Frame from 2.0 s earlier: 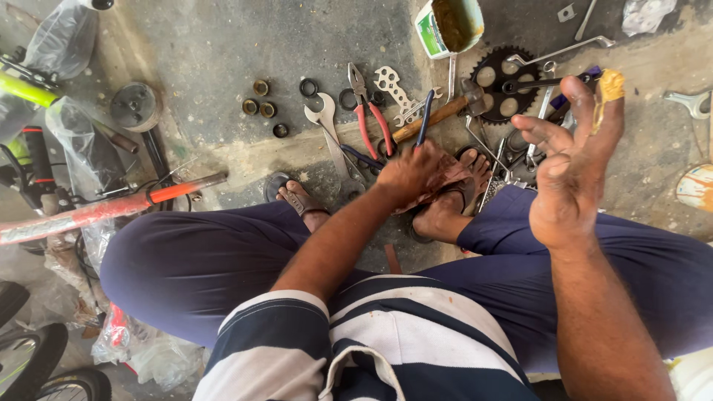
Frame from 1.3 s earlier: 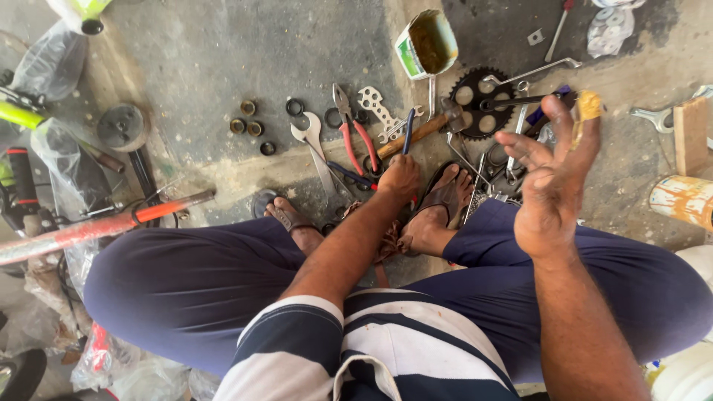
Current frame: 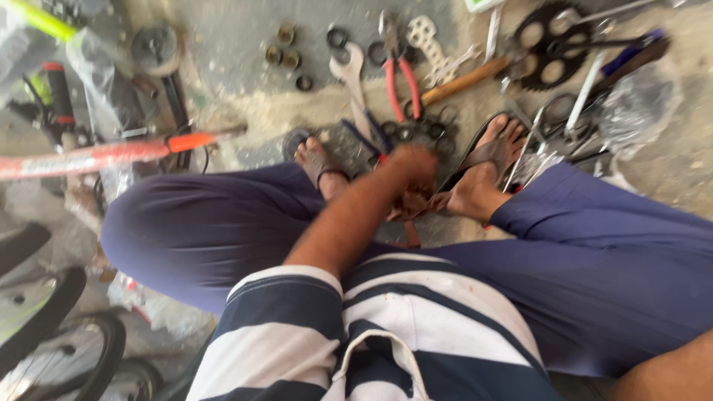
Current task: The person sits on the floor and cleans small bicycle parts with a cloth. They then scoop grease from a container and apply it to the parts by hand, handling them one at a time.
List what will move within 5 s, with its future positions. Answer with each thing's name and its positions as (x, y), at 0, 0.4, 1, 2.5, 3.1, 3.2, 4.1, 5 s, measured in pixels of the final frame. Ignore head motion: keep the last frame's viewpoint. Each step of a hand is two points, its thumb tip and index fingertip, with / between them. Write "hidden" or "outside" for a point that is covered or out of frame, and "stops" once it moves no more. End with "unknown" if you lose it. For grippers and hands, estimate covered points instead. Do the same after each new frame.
red pliers with blue handles: (385, 147) (328, 306) stops
black metal bearing cup: hidden hidden hidden (401, 229) (379, 210) (375, 225) (383, 219) (382, 226)
left hand: (427, 182)/(426, 168) (374, 123)/(368, 118) (375, 163)/(370, 163) (375, 245)/(391, 192) (365, 237)/(370, 180) (360, 250)/(356, 192) (367, 247)/(381, 174) (362, 250)/(376, 182)

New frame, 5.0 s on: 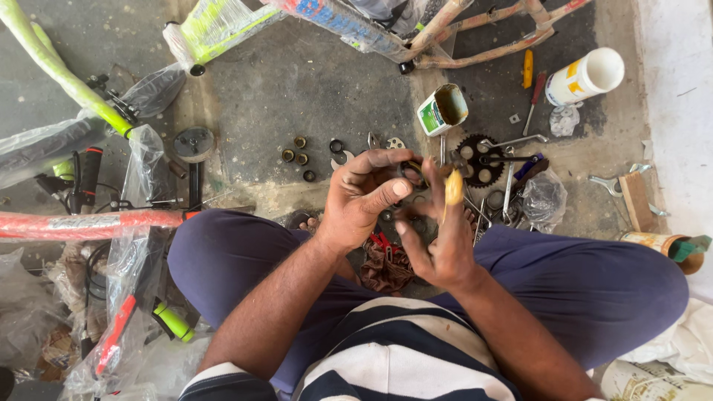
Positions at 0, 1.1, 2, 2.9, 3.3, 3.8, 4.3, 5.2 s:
right hand: (404, 222)/(450, 166) (442, 220)/(481, 156) (409, 226)/(480, 160) (400, 232)/(448, 187) (417, 235)/(481, 174) (410, 229)/(473, 172) (402, 212)/(431, 168) (399, 235)/(448, 181)

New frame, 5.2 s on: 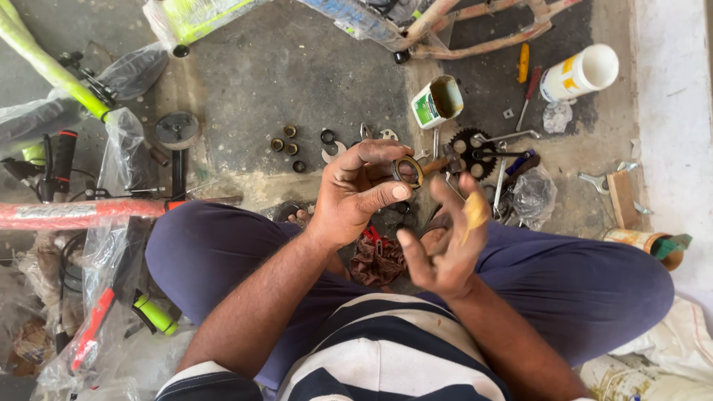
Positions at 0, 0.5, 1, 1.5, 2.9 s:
black metal bearing cup: (408, 172) (403, 172) (395, 174) (269, 163) (284, 164)
left hand: (402, 192)/(399, 155) (399, 190)/(396, 152) (404, 187)/(396, 154) (274, 160)/(251, 157) (398, 177)/(400, 154)
right hand: (398, 232)/(451, 178) (407, 249)/(461, 181) (491, 179)/(568, 125) (471, 170)/(523, 117) (400, 269)/(447, 173)

